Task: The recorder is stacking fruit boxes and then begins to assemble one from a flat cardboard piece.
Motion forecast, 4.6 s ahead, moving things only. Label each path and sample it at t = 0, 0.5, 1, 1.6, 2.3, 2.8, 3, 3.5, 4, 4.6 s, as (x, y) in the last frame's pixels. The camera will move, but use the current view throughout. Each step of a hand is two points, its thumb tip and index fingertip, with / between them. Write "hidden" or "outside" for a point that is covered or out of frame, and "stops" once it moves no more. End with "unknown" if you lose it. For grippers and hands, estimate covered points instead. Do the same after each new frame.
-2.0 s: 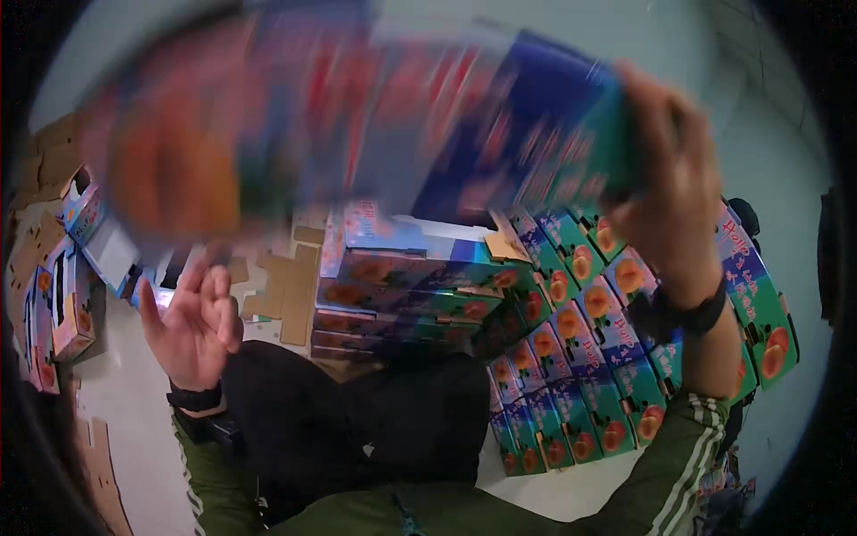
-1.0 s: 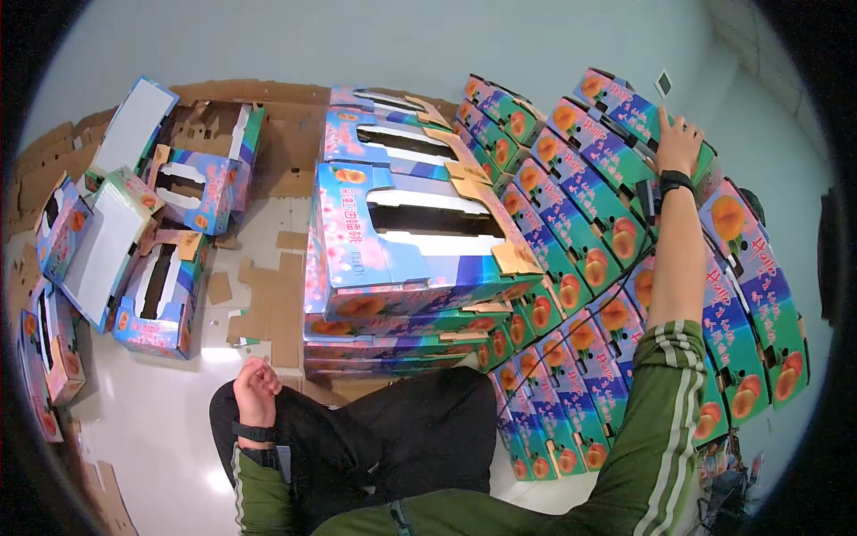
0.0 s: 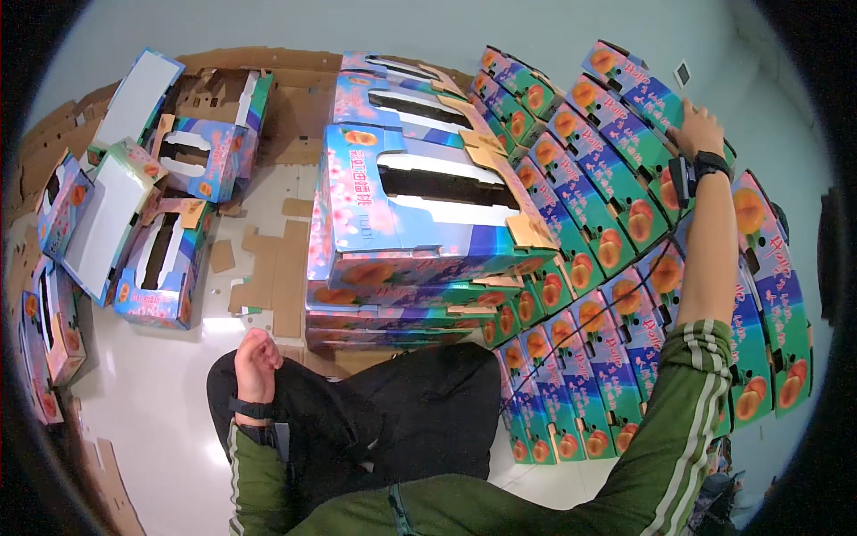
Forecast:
peach-print fruit box: (652, 98) (634, 143) stops
peach-print fruit box: (163, 263) (163, 263) (164, 260) (168, 278) (151, 324) (282, 47) (458, 108) (432, 162) (427, 76) (417, 105)
left hand: (257, 332)/(262, 342) (265, 333)/(268, 342) (191, 323)/(170, 305) (192, 319)/(159, 302) (161, 441)/(113, 380) (129, 324)/(105, 78) (322, 185)/(371, 32) (362, 184)/(401, 114) (374, 71)/(405, 39) (348, 93)/(391, 82)
right hand: (676, 129)/(688, 100) (570, 208)/(566, 184) (395, 379)/(397, 376) (394, 369)/(397, 369) (387, 374)/(388, 369) (383, 378)/(386, 372) (383, 379)/(386, 372) (384, 383)/(386, 376) (377, 380)/(378, 373) (377, 370)/(378, 370)

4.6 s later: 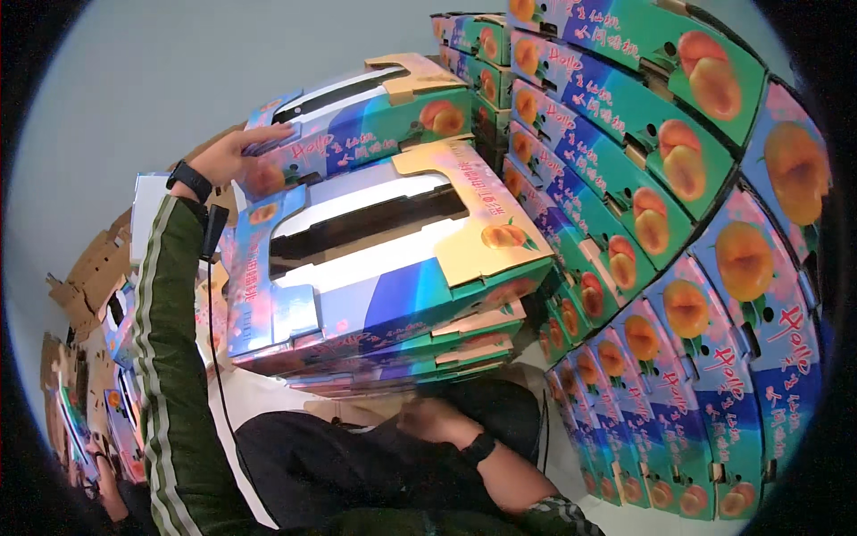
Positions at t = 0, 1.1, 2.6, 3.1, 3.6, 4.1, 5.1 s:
peach-print fruit box: (388, 261) (392, 252) hidden outside outside outside (568, 0)
left hand: (254, 168)/(290, 132) (300, 363)/(270, 307) (297, 361)/(290, 342) (303, 368)/(296, 346) (298, 365)/(296, 344) (299, 366)/(297, 346) (256, 380)/(249, 376)

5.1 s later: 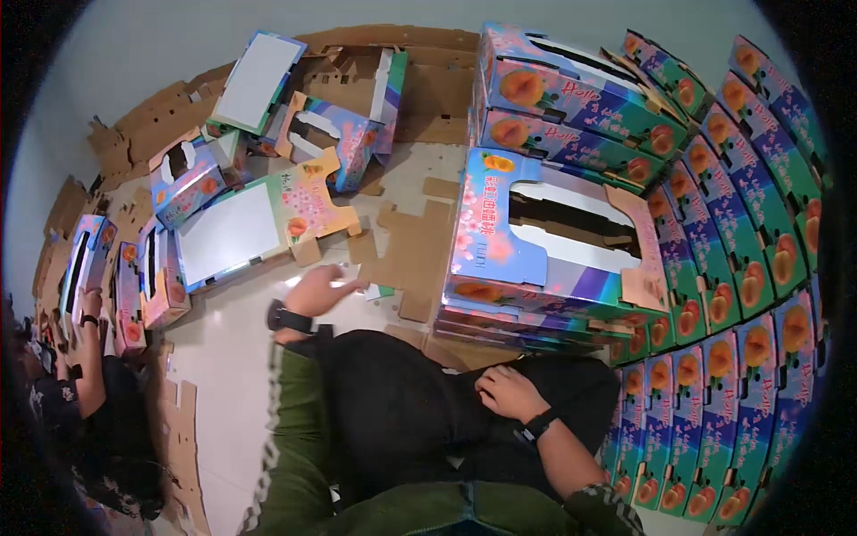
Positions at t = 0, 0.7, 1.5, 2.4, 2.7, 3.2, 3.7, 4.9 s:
partly folded fruit box with open flaps: (261, 225) (261, 218) (257, 225) (87, 300) (72, 299) (354, 423) (486, 467) (446, 439)
left hand: (359, 286)/(341, 279) (305, 267)/(304, 242) (307, 268)/(313, 237) unknown
right hand: (482, 393)/(483, 388) (480, 383)/(486, 381) (478, 384)/(484, 382) (471, 384)/(472, 374) (467, 466)/(459, 373) (401, 492)/(388, 436) (481, 498)/(485, 465) (525, 485)/(533, 443)

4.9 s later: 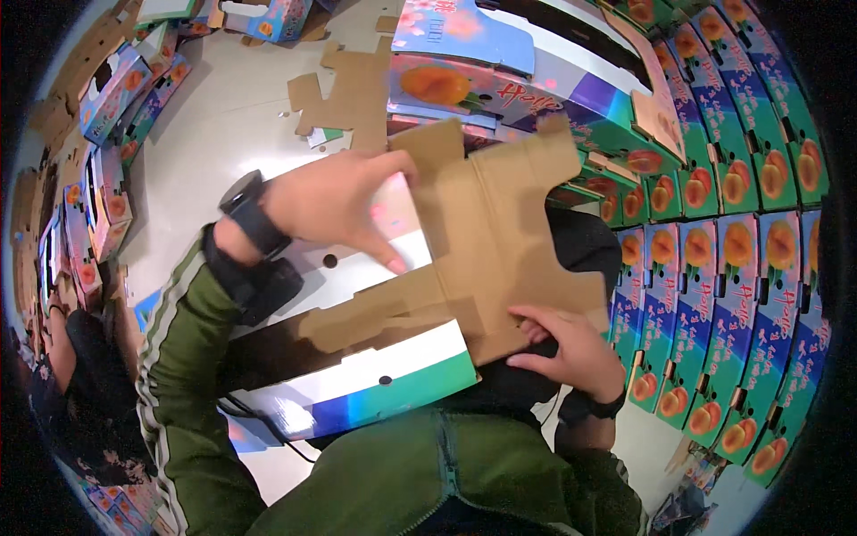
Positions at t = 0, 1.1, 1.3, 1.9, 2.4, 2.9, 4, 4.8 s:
partly folded fruit box with open flaps: (395, 301) (385, 312) (376, 313) (365, 317) (365, 317) (422, 320) (413, 297) (390, 303)
left hand: (390, 266)/(404, 182) (416, 319)/(458, 269) (439, 284)/(456, 251) (486, 299)/(454, 245) (479, 292)/(452, 225) (500, 354)/(566, 263) (393, 411)/(426, 405) (394, 399)/(408, 401)
right hand: (516, 370)/(523, 311) (410, 321)/(411, 267) (477, 295)/(484, 265) (448, 365)/(422, 339) (480, 393)/(474, 355) (519, 380)/(519, 360) (457, 437)/(477, 379) (449, 254)/(449, 240)

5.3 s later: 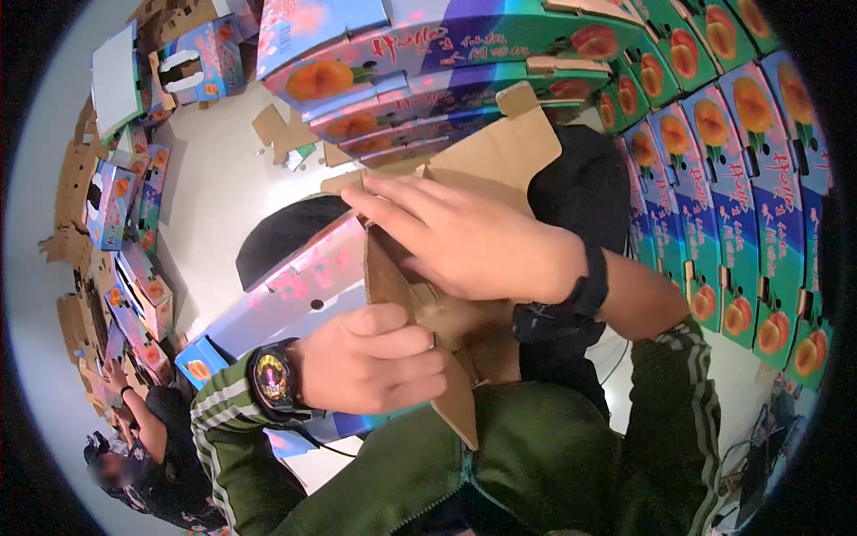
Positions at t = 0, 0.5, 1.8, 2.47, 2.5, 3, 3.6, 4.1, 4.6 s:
partly folded fruit box with open flaps: (368, 308) (375, 295) (342, 298) (345, 302) (345, 301) (346, 317) (348, 313) (335, 325) (349, 338)
left hand: (402, 384)/(417, 376) (402, 382)/(414, 380) (425, 377)/(421, 372) (433, 379)/(430, 373) (432, 378)/(429, 372) (452, 334)/(455, 321) (454, 336)/(463, 326) (450, 347)/(462, 334) (318, 260)/(364, 202)
right hand: (413, 255)/(367, 197) (554, 361)/(497, 334) (479, 282)/(387, 190) (489, 291)/(432, 238) (489, 292)/(432, 239) (466, 269)/(424, 236) (467, 269)/(435, 223) (438, 295)/(412, 263) (438, 291)/(416, 267)

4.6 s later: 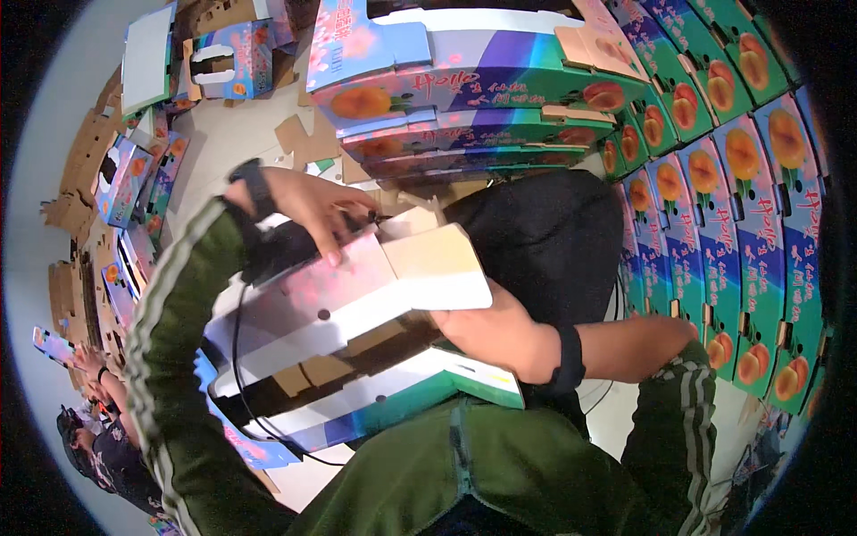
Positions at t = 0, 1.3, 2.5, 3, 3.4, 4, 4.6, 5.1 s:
partly folded fruit box with open flaps: (355, 342) (332, 290) (238, 260) (287, 263) (246, 292) (268, 278) stops
left hand: (334, 266)/(379, 219) (262, 182)/(281, 153) (75, 163)/(82, 156) (119, 184)/(167, 158) (116, 240)/(152, 206) (136, 217)/(173, 193) (143, 216)/(177, 196) (143, 219)/(178, 199)
right hand: (443, 306)/(425, 283) (440, 241)/(444, 221) (372, 16)/outside (386, 115)/(424, 63) (262, 195)/(170, 111) (267, 186)/(285, 167) (279, 200)/(263, 165) (289, 178)/(266, 167)

